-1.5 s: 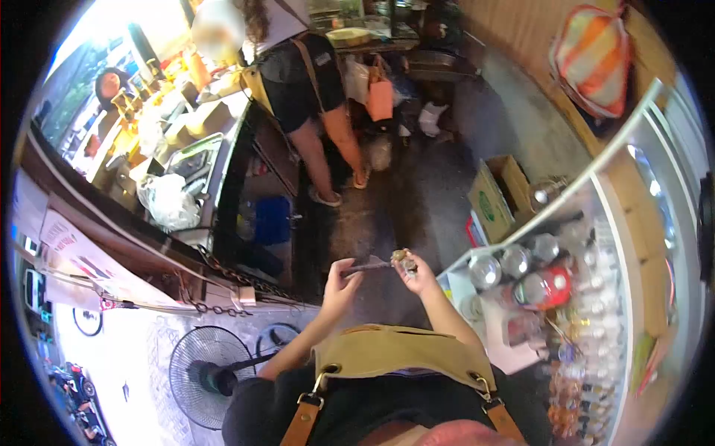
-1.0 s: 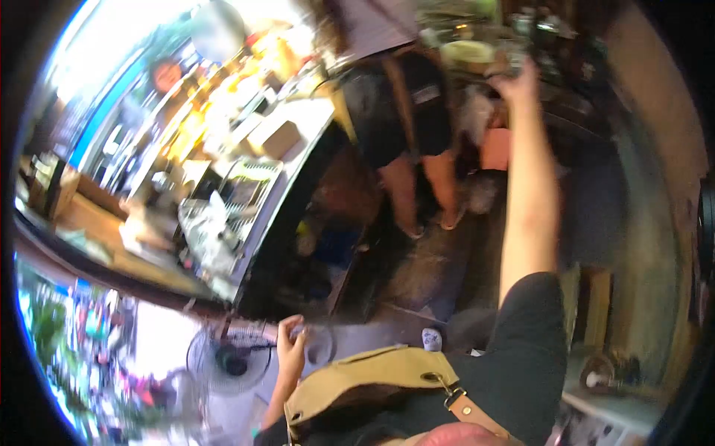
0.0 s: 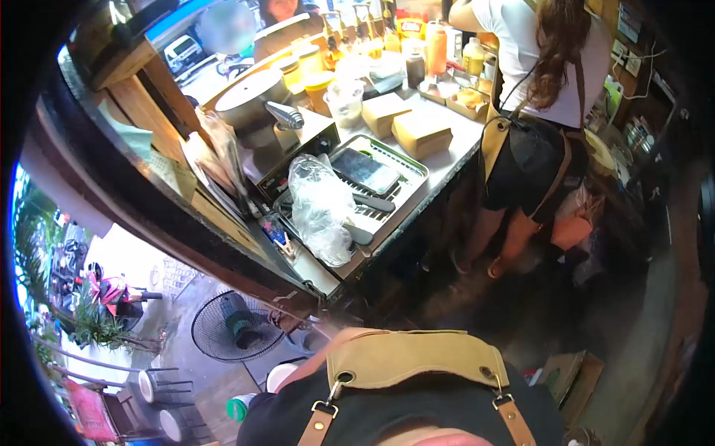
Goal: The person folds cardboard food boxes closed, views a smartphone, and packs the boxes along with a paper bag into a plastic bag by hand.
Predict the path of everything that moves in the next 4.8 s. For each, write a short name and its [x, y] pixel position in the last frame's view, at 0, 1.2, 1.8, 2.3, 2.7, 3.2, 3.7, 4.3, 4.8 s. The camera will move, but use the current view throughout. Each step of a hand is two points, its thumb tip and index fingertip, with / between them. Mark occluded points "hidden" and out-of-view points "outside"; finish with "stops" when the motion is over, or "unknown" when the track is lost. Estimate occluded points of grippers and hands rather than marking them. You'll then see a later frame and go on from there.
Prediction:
kraft cardboard burger box: [440, 91] [466, 96] [460, 101] [449, 99] [447, 95] [447, 106] [450, 103] stops
left hand: [411, 336]/[424, 337] [433, 88]/[422, 85] [425, 83]/[416, 71] [438, 72]/[441, 63] [444, 83]/[448, 73] [444, 102]/[447, 91] [447, 99]/[449, 91] [444, 105]/[447, 97] [442, 113]/[447, 103]
right hand: [446, 334]/[450, 337] [476, 96]/[477, 104] [469, 109]/[471, 107] [459, 115]/[462, 107] [448, 111]/[449, 110] [448, 121]/[449, 119] [450, 118]/[449, 113] [451, 122]/[450, 118] [460, 116]/[463, 104]

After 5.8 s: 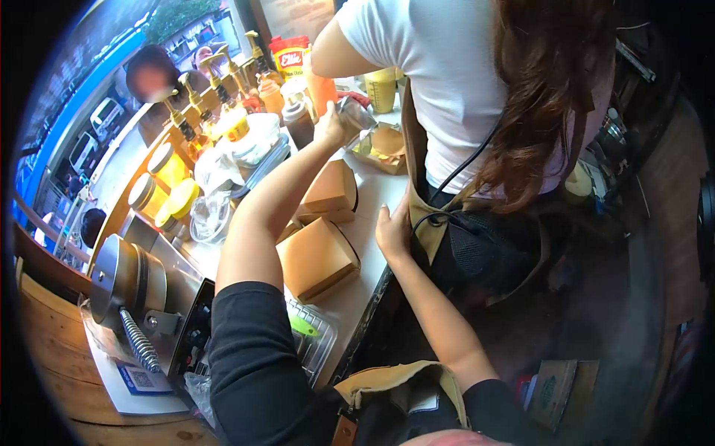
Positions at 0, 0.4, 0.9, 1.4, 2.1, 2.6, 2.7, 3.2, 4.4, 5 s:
left hand: [340, 131]/[331, 109] [364, 130]/[361, 109] [364, 150]/[373, 123] [364, 167]/[382, 139] [369, 164]/[386, 146] [373, 162]/[390, 151] [374, 164]/[391, 151] [385, 160]/[380, 152] [376, 163]/[380, 147] [445, 433]/[427, 427]
right hand: [385, 207]/[410, 182] [377, 195]/[386, 167] [385, 173]/[381, 164] [379, 183]/[375, 174] [385, 189]/[380, 172] [385, 196]/[384, 171] [384, 202]/[385, 175] [388, 196]/[392, 168] [385, 310]/[371, 295] [461, 415]/[458, 412]

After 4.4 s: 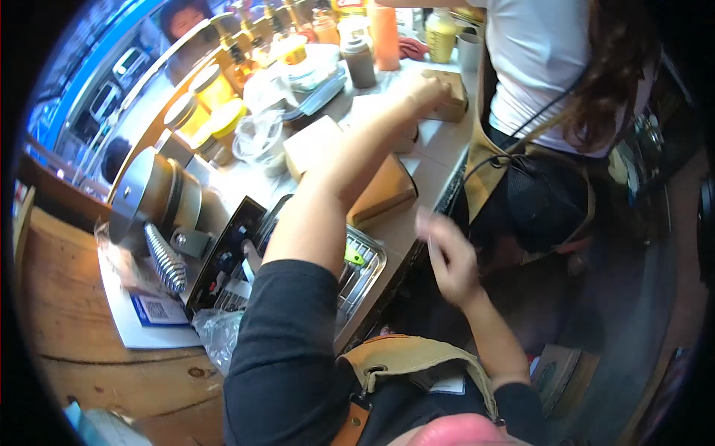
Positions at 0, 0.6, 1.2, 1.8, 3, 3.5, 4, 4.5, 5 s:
kraft cardboard burger box: [444, 95] hidden hidden hidden hidden [474, 179] stops
left hand: [434, 106]/[439, 91] [491, 376]/[475, 368] outside outside unknown
right hand: [441, 241]/[432, 222] [476, 376]/[473, 372] outside unknown

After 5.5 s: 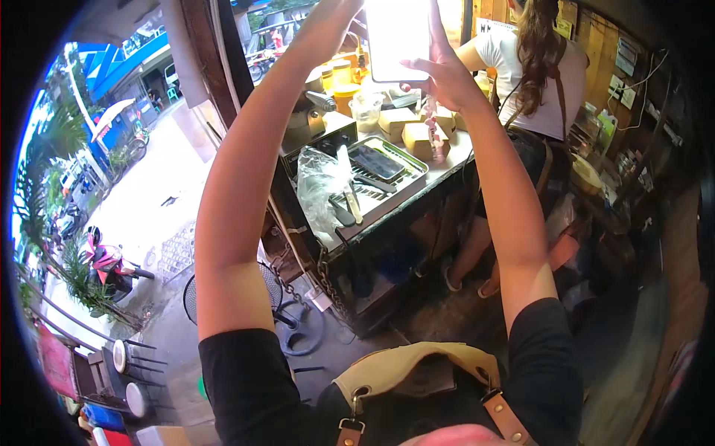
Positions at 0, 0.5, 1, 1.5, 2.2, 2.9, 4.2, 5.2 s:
smartphone with beaded strap: [399, 36] [400, 42] [398, 40] [394, 31] [405, 49] [402, 58] [392, 62] [405, 62]
left hand: outside outside outside outside outside/[378, 2] outside/[373, 11] [375, 7]/[370, 12] [369, 4]/[378, 7]
right hand: [406, 46]/[419, 7] [397, 74]/[414, 7] [404, 60]/[429, 8] [391, 41]/[431, 3] [414, 79]/[443, 20] [389, 108]/[442, 27] [404, 94]/[430, 31] [420, 86]/[445, 27]

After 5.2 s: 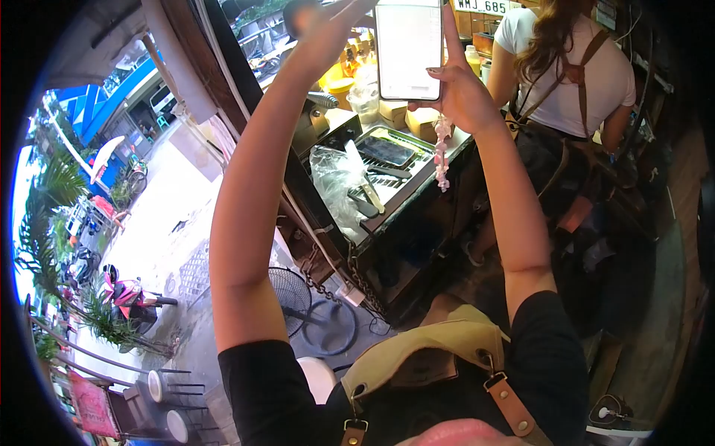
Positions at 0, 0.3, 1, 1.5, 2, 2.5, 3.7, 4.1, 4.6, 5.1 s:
smartphone with beaded strap: [409, 49] [415, 41] [435, 33] [437, 33] [430, 31] [430, 36] [433, 44] stops
left hand: outside outside/[384, 5] unknown
right hand: [429, 71]/[440, 11] [425, 57]/[439, 5] [447, 25]/[431, 34] [465, 25]/[435, 31] [443, 50]/[434, 29] [445, 37]/[428, 36] [447, 44]/[429, 40] [434, 71]/[433, 41] [435, 66]/[434, 41] [441, 57]/[434, 40]

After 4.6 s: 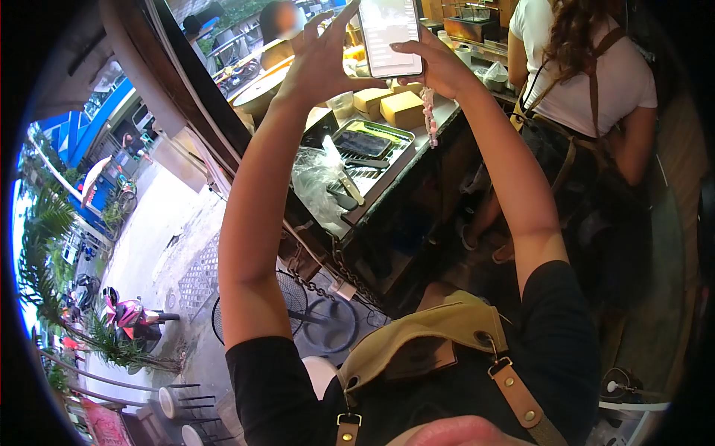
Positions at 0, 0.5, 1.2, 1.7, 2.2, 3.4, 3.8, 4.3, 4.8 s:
right hand: [393, 52]/[392, 28] [399, 42]/[392, 27] [409, 30]/[391, 31] [410, 32]/[389, 36] [414, 46]/[398, 41] [414, 40]/[396, 43] [413, 42]/[393, 46] stops

